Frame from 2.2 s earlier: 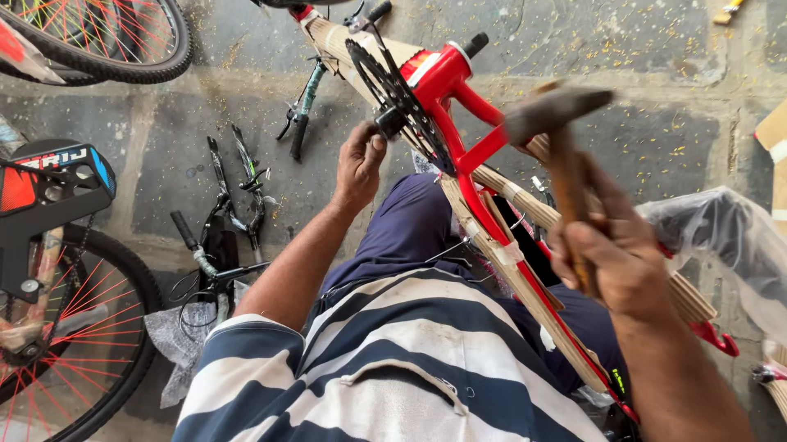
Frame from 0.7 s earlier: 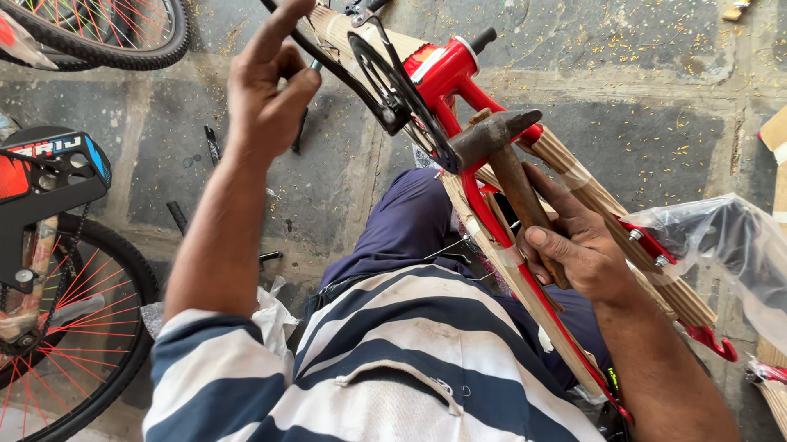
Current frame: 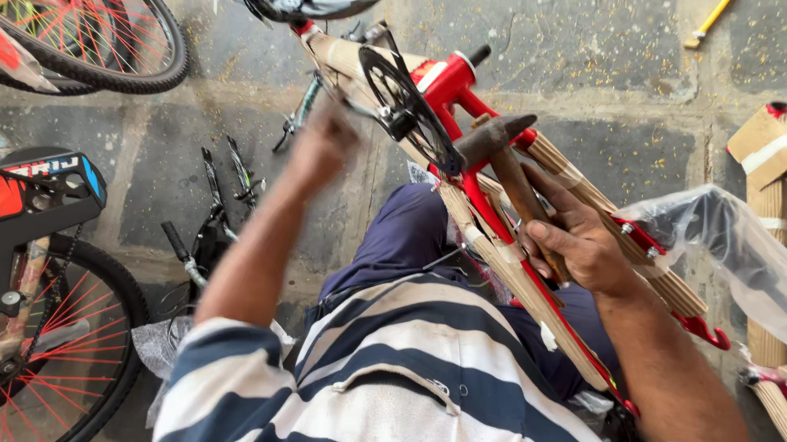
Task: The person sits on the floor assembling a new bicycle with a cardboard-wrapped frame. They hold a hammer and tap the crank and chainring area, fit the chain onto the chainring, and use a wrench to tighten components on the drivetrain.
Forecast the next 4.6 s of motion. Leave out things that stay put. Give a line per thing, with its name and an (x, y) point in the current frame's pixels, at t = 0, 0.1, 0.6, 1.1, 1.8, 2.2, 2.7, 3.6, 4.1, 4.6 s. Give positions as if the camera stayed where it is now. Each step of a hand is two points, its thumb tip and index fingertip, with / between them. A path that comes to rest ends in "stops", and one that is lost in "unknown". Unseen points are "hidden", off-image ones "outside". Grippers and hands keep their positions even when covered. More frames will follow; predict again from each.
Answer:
hammer with a dark wooden handle: (514, 190) (513, 189) (549, 259) (396, 296) (393, 264) (391, 273) stops
black chainring with crank arm: (409, 110) (410, 114) (409, 122) hidden hidden (389, 121) stops
left hand: (350, 136)/(346, 87) (414, 193)/(395, 164) (384, 160)/(387, 149) (394, 199)/(397, 186) (395, 202)/(398, 201) (392, 221)/(394, 220) (418, 230)/(417, 226) (396, 283)/(403, 276) (396, 290)/(405, 284) (403, 280)/(395, 284)
right hand: (534, 229)/(525, 170) (534, 232)/(527, 170) (553, 357)/(581, 271) (411, 346)/(410, 301) (388, 279)/(398, 259) (480, 267)/(482, 272) (457, 264)/(469, 258) (415, 294)/(423, 284) (413, 289)/(412, 282) (416, 293)/(421, 283)

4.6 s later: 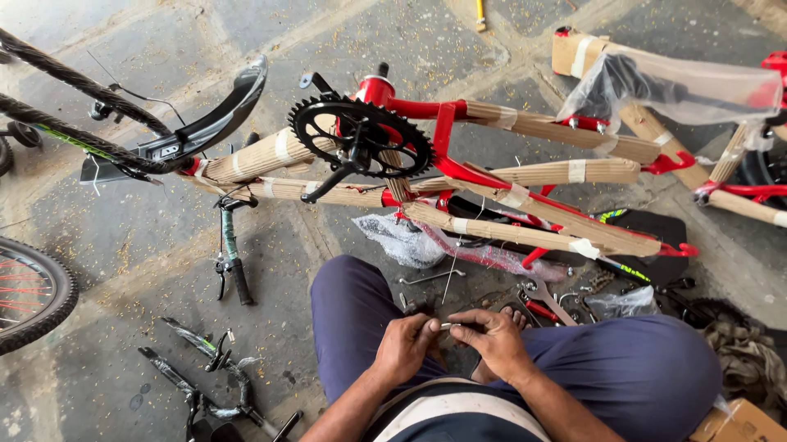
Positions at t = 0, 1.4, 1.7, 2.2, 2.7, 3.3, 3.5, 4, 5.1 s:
small silver cotter pin: (448, 325) (398, 333) (391, 321) (380, 284) (380, 293) (405, 312) (454, 344) (464, 361) (458, 354)
left hand: (440, 324)/(436, 334) (392, 324)/(393, 331) (378, 306)/(378, 330) (372, 278)/(374, 294) (373, 287)/(372, 303) (401, 315)/(404, 313) (451, 350)/(454, 345) (462, 367)/(462, 361) (450, 355)/(455, 347)
right hand: (457, 331)/(453, 319) (406, 346)/(406, 330) (398, 336)/(400, 321) outside/(654, 433) outside outside outside (483, 372)/(487, 359) (448, 398)/(478, 363)

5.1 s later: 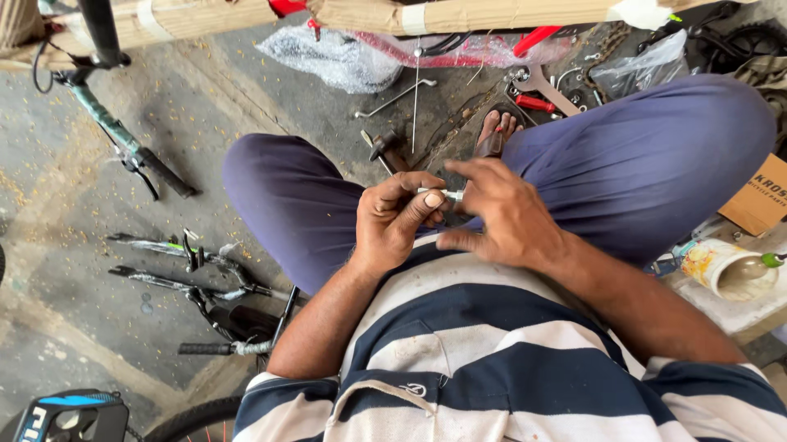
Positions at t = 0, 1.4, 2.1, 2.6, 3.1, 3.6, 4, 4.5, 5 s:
small silver cotter pin: (443, 194) hidden hidden hidden (140, 145) hidden hidden hidden hidden
left hand: (434, 196)/(439, 185) (248, 218)/(213, 208) (295, 236)/(275, 245) (171, 172)/(148, 168) (187, 142)/(170, 135) (175, 160)/(169, 154) (169, 160)/(169, 154) unknown
right hand: (440, 245)/(467, 198) (481, 165)/(469, 136) (516, 123)/(487, 113) (630, 199)/(645, 197) (511, 206)/(523, 203) (494, 188)/(504, 181) (519, 163)/(531, 152) (593, 55)/(622, 36) (608, 62)/(619, 57)

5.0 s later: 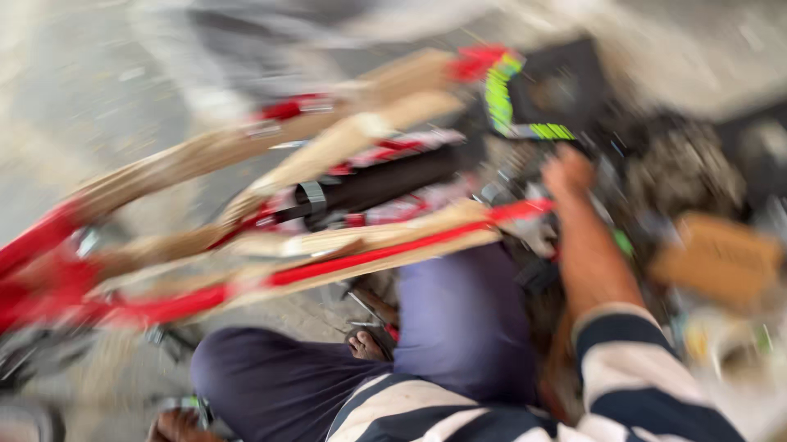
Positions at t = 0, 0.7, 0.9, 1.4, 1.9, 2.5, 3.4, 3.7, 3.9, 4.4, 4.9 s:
black chainring with crank arm: hidden (143, 202) (67, 265) (2, 326) (12, 326) stops
left hand: (161, 424)/(155, 415) (166, 283)/(197, 258) (32, 301)/(35, 281) outside (59, 115)/(80, 87) (89, 128)/(117, 102) (124, 62)/(96, 20) unknown
right hand: (548, 150)/(558, 143) (602, 72)/(612, 57) (590, 26)/(602, 2) (127, 93)/(96, 65) (150, 100)/(106, 88) (168, 95)/(145, 98) outside (390, 35)/(391, 41) (530, 161)/(530, 155) (384, 315)/(378, 301) (392, 309)/(382, 287)

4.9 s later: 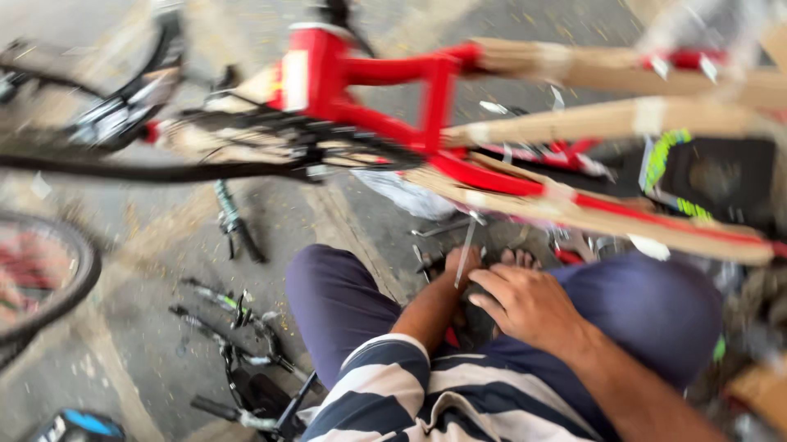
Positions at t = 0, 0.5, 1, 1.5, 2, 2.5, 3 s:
small silver cotter pin: hidden hidden (477, 280) (477, 275) (481, 288) (492, 278) (476, 96)
left hand: (487, 253)/(482, 254) (461, 294)/(449, 290) (471, 293)/(459, 289) (470, 289)/(458, 286) (475, 297)/(465, 300) (430, 270)/(437, 288) (253, 10)/(267, 5)
right hand: (476, 303)/(475, 279) (489, 286)/(488, 270) (489, 272)/(482, 269) (484, 270)/(477, 268) (489, 293)/(483, 284) (505, 283)/(504, 272) (491, 116)/(492, 89)

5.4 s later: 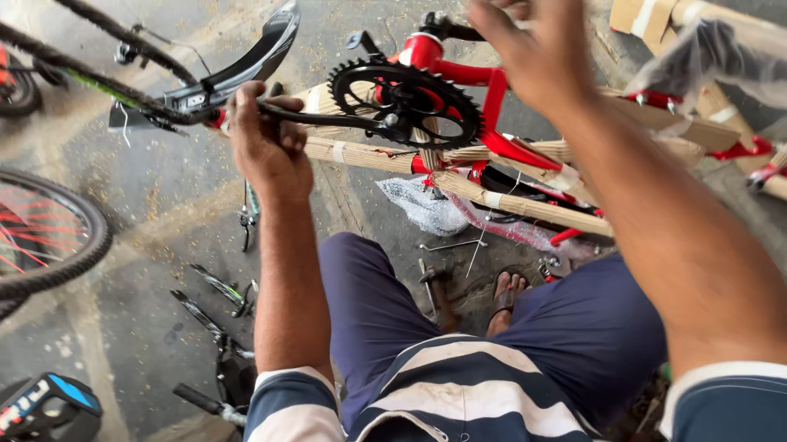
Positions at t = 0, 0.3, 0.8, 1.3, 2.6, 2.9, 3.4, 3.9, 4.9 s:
hammer with a long light wooden handle: hidden hidden (582, 388) (605, 400) (672, 6) outside (746, 87) (657, 33) (455, 284)
black chainring with crank arm: (403, 106) (331, 90) (303, 91) (276, 92) (435, 107) (440, 107) (446, 104) (450, 100) (460, 100)
left hand: (236, 99)/(257, 92) (173, 94)/(184, 93) (194, 63)/(198, 69) (155, 77)/(163, 82) (296, 88)/(317, 113) (300, 91)/(320, 117) (300, 88)/(318, 113) (300, 87)/(321, 107) (390, 228)/(419, 229)
right hand: (465, 6)/(482, 5) (714, 238)/(754, 228) (550, 376)/(581, 380) (588, 380)/(611, 379) outside outside outside (629, 16)/(632, 4) (456, 282)/(444, 277)

